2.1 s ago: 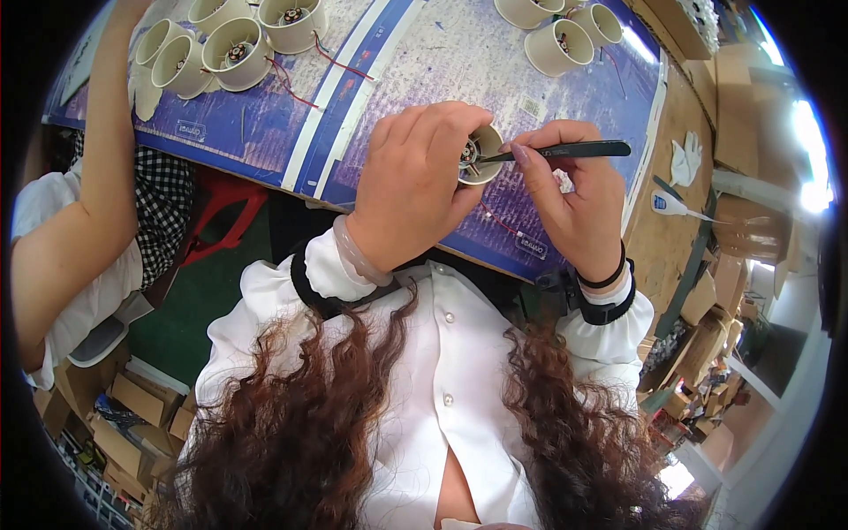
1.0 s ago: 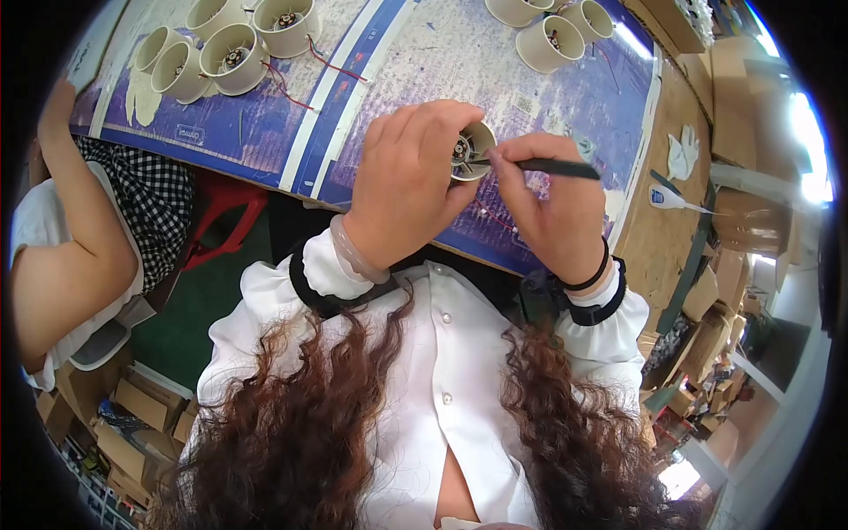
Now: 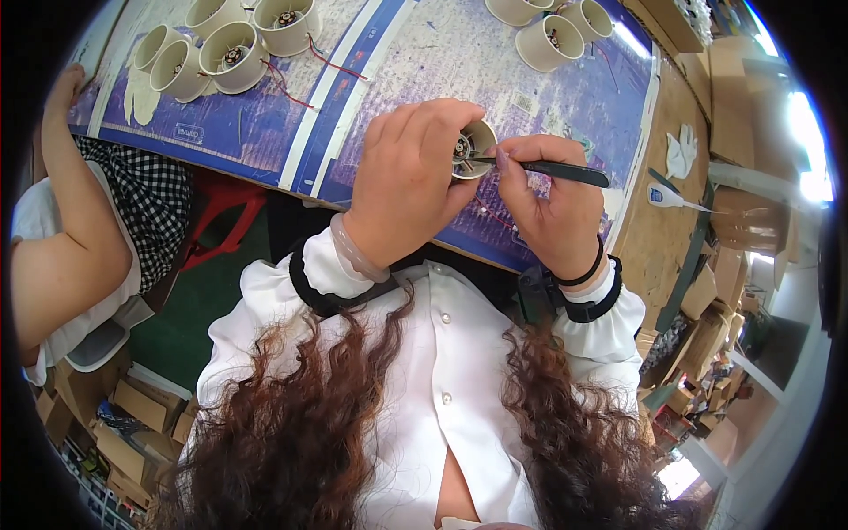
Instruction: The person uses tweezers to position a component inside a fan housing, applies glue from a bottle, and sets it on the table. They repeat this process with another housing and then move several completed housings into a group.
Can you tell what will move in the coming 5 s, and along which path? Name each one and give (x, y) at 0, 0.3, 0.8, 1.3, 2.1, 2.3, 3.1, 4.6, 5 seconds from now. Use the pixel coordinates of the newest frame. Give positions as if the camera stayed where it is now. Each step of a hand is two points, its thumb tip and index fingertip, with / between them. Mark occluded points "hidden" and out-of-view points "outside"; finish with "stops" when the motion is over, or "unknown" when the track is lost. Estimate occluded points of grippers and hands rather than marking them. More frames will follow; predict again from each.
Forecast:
cream fan housing with wires: (472, 150) (473, 149) (471, 145) (406, 117) (408, 107) (407, 109) (414, 114) (429, 117) (430, 118)
dark tweezers: (541, 167) (539, 173) (568, 150) (590, 167) (574, 165) stops
white glue bottle with long nozzle: (665, 196) (665, 196) (665, 196) (665, 196) (635, 199) (561, 202) (535, 218) stops
left hand: (468, 170)/(479, 113) (470, 171)/(481, 115) (471, 168)/(481, 111) (427, 136)/(413, 78) (425, 129)/(394, 62) (427, 132)/(395, 66) (434, 135)/(399, 69) (437, 140)/(409, 74) (436, 143)/(415, 73)
right hand: (500, 162)/(513, 149) (495, 169)/(507, 156) (517, 145)/(528, 128) (579, 198)/(598, 183) (627, 197)/(635, 184) (551, 211)/(560, 190) (528, 231)/(538, 209) (531, 227)/(544, 206) (531, 228)/(544, 205)

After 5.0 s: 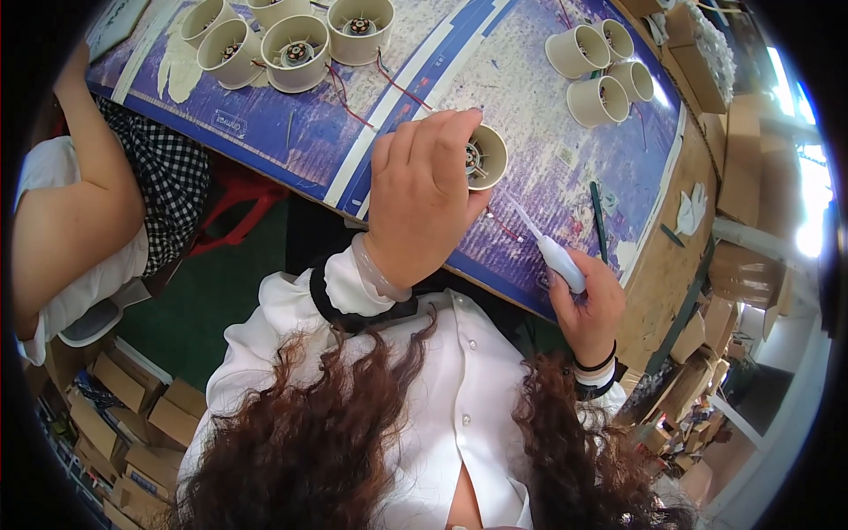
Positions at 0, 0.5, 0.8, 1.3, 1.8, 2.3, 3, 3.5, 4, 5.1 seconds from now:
cream fan housing with wires: (481, 158) (482, 157) (482, 158) (482, 157) (482, 158) (482, 160) (488, 164) (385, 133) (346, 32) outside
white glue bottle with long nozzle: (560, 262) (567, 264) (570, 267) (571, 267) (570, 267) (567, 266) (624, 279) (640, 272) (671, 252) (675, 250)
right hand: (552, 271)/(568, 253) (558, 274)/(573, 254) (558, 277)/(576, 255) (567, 272)/(580, 258) (566, 272)/(579, 259) (564, 271)/(577, 257) (612, 285)/(613, 269) (642, 286)/(635, 256) (664, 258)/(665, 241) (568, 103)/(601, 75)

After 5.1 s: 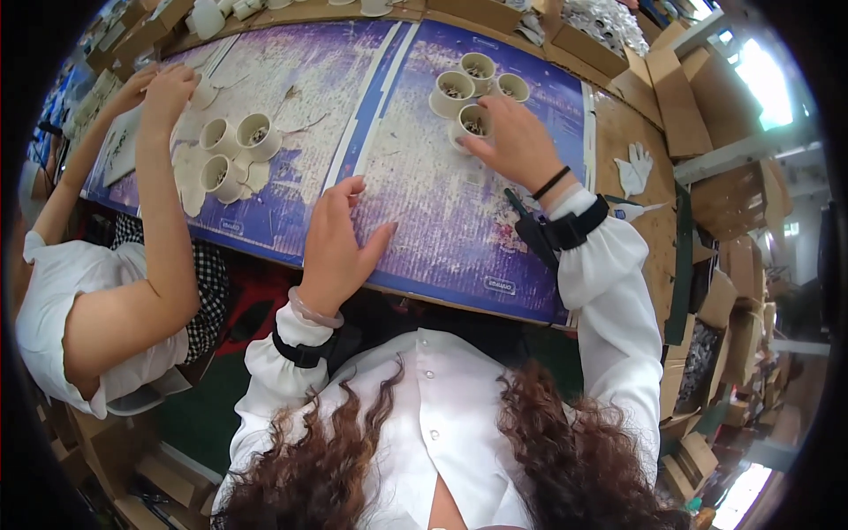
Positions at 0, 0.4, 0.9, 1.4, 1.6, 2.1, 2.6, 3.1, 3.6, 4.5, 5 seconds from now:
cream fan housing with wires: (472, 127) (396, 210) (390, 222) (399, 225) (400, 224) (401, 227) (399, 228) (396, 224) (385, 219) (403, 222) (402, 222)
left hand: (388, 228)/(358, 180) (412, 238)/(392, 172) (399, 251)/(395, 192) (406, 245)/(405, 192) (408, 244)/(405, 191) (406, 245)/(408, 196) (403, 247)/(407, 195) (403, 246)/(396, 193) (402, 244)/(381, 187) (411, 244)/(405, 193) (409, 246)/(405, 194)
right hand: (460, 137)/(476, 101) (466, 193)/(465, 179) (436, 235)/(433, 215) (436, 236)/(435, 224) (438, 239)/(436, 229) (436, 234)/(434, 231) (432, 236)/(429, 232) (441, 245)/(426, 233) (446, 244)/(426, 228) (445, 255)/(430, 240) (437, 244)/(435, 239)

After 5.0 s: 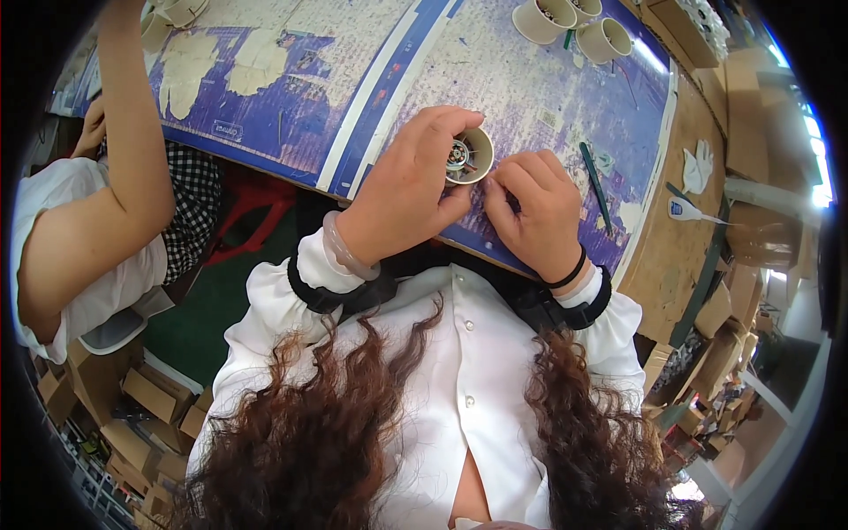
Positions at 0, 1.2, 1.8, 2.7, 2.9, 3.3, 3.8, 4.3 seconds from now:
dark tweezers: (596, 185) (593, 179) (549, 139) (538, 130) (539, 130) (551, 143) (534, 150) (524, 156)
right hand: (493, 186)/(494, 181) (603, 205)/(608, 180) (544, 148)/(536, 127) (519, 139)/(509, 125) (519, 138)/(511, 125) (529, 148)/(521, 132) (513, 152)/(506, 142) (493, 159)/(491, 147)

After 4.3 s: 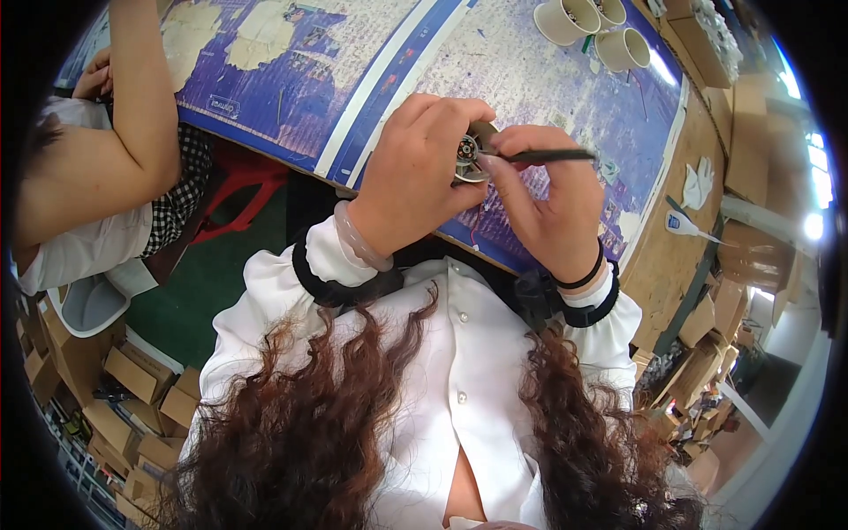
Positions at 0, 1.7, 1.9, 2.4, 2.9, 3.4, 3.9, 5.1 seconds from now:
dark tweezers: (537, 156) hidden (552, 156) (542, 160) (550, 158) (543, 163) (568, 179) (683, 177)

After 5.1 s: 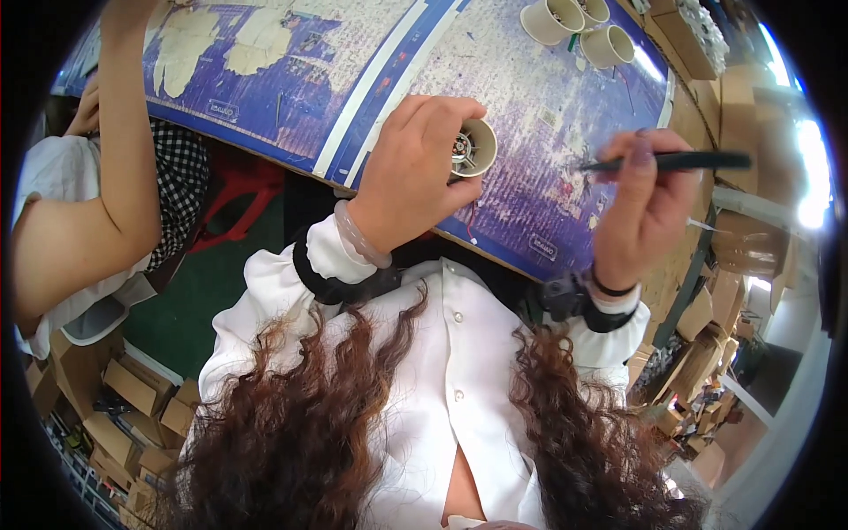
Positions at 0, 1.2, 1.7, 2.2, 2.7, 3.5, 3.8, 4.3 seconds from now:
cream fan housing with wires: (470, 147) (432, 117) (423, 116) (417, 116) (423, 118) (442, 122) stops
dark tweezers: (665, 162) (608, 207) stops
white glue bottle with long nozzle: hidden (636, 214) (545, 229) (526, 229) (521, 223) (535, 222) (541, 224) (552, 222)
left hand: (469, 171)/(480, 113) (448, 137)/(432, 77) (445, 143)/(429, 81) (440, 145)/(417, 86) (441, 143)/(426, 82) (449, 148)/(440, 87) unknown
right hand: (597, 147)/(598, 134) (630, 216)/(636, 203) (536, 239)/(547, 218) (519, 240)/(529, 220) (519, 233)/(527, 215) (534, 234)/(543, 212) (541, 234)/(549, 211) (551, 230)/(559, 208)

